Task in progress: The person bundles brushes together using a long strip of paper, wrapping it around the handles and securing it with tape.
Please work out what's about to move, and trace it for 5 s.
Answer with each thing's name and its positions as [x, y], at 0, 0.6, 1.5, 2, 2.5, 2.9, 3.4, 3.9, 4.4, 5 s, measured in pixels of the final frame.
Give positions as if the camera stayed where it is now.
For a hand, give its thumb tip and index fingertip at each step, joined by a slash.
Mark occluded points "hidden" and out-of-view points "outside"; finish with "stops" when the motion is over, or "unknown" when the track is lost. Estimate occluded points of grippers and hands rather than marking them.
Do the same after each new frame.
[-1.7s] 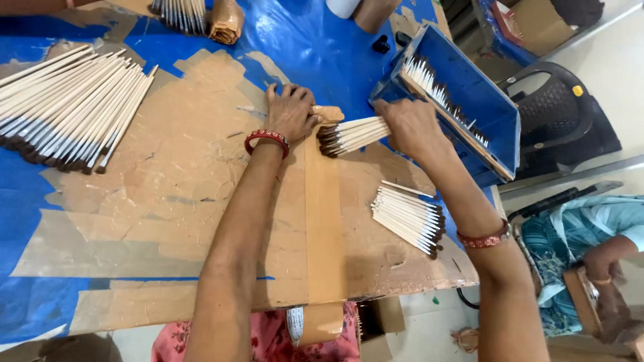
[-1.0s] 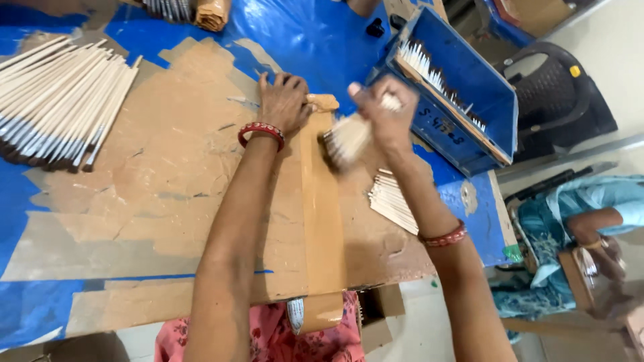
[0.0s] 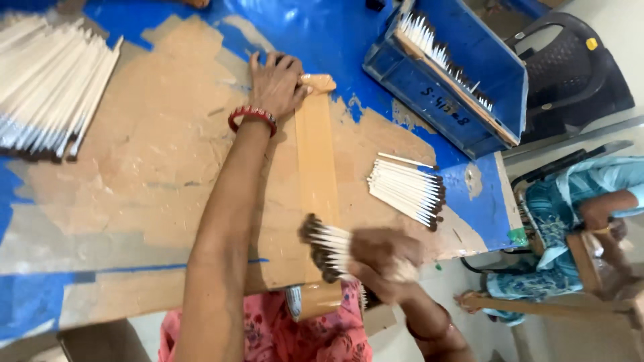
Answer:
bunch of wooden-handled paintbrushes: [352, 253] [341, 232] [371, 106] [407, 218] [350, 239] [358, 142] [366, 80] [364, 175] [521, 165] [518, 193]
brown tape roll with pulled-out strip: [317, 196] [318, 189] [317, 201] [313, 194] [313, 191] [315, 200] [312, 199] [317, 211] [314, 188] [318, 187]
left hand: [308, 88]/[298, 71] [313, 87]/[303, 68] [312, 87]/[300, 71] [304, 88]/[293, 73] [306, 85]/[296, 67] [308, 85]/[298, 69] [306, 85]/[297, 67] [321, 77]/[312, 54] [315, 80]/[306, 57] [319, 82]/[308, 60]
right hand: [379, 235]/[386, 234] [356, 227]/[359, 216] [374, 86]/[393, 100] [375, 229]/[386, 229] [389, 215]/[396, 215] [353, 131]/[367, 133] [346, 57]/[360, 64] [316, 196]/[298, 177] [462, 150]/[474, 141] [476, 168]/[510, 153]

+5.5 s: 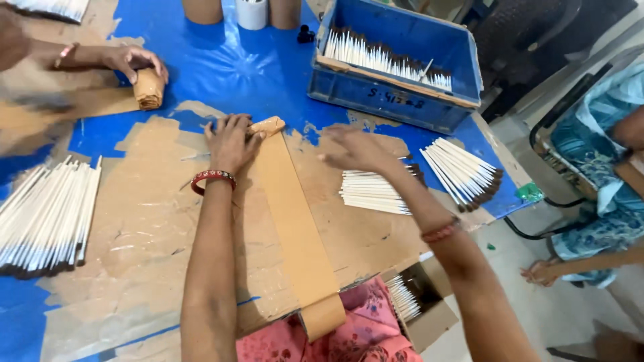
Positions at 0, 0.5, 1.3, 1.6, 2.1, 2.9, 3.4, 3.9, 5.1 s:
brown tape roll with pulled-out strip: [295, 226] [234, 258] [265, 282] [286, 275] [306, 274] [306, 304] [319, 322] [323, 330] [307, 296]
left hand: [261, 134]/[248, 119] [173, 187]/[154, 180] [248, 282]/[245, 277] [268, 265]/[262, 260] [283, 259]/[272, 246] [294, 296]/[288, 281] [309, 294]/[310, 264] [308, 319]/[320, 297] [286, 244]/[281, 226]
right hand: [325, 162]/[328, 139] [227, 220]/[212, 173] [220, 211]/[204, 163] [276, 220]/[256, 203] [327, 291]/[297, 281] [359, 317]/[345, 307] [324, 358]/[319, 333] [329, 357]/[317, 338] outside/[325, 357]

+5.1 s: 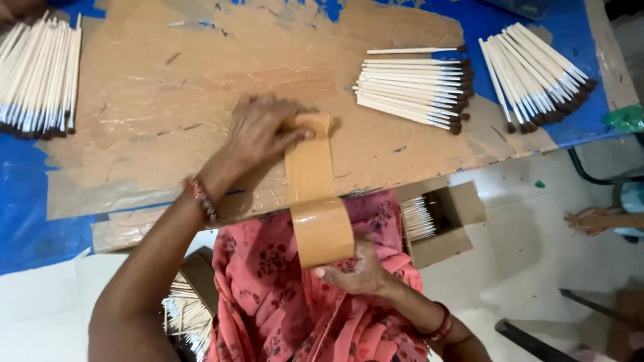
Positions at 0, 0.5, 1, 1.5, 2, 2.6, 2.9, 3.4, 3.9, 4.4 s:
bunch of wooden-handled paintbrushes: [414, 88] [414, 88] [414, 88] [414, 88] [402, 115] [410, 142] [444, 69] [327, 114] [312, 139] [281, 29]
brown tape roll with pulled-out strip: [316, 196] [297, 145] [286, 139] [317, 130] [318, 143] [321, 141] [323, 146] [319, 143] [320, 153] [329, 151]
left hand: [307, 134]/[308, 111] outside outside outside outside outside outside outside outside outside
right hand: [321, 273]/[318, 258] [312, 316]/[309, 294] [293, 312]/[297, 287] [383, 226]/[390, 232] [411, 155]/[414, 78] [401, 174]/[399, 143] [421, 101]/[420, 91] [344, 186]/[339, 173] [373, 184]/[394, 158] [321, 15]/outside

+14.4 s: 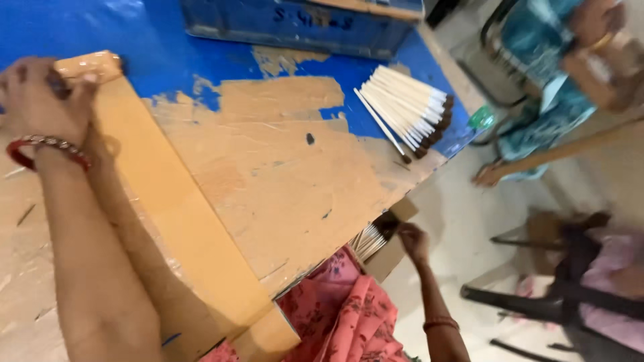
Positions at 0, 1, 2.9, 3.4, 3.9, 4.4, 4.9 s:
bunch of wooden-handled paintbrushes: [408, 111] [444, 141] [255, 160] [357, 292] [286, 250] [259, 225] [282, 225]
brown tape roll with pulled-out strip: [181, 211] [208, 214] hidden hidden hidden [199, 201] [203, 204]
left hand: [89, 83]/[54, 71] [116, 77]/[87, 58] unknown
right hand: [399, 231]/[400, 227] [394, 155]/[408, 120] [119, 164]/[131, 137] outside/[292, 352] [153, 293]/[175, 293] [131, 259]/[154, 258] [209, 232]/[209, 250]

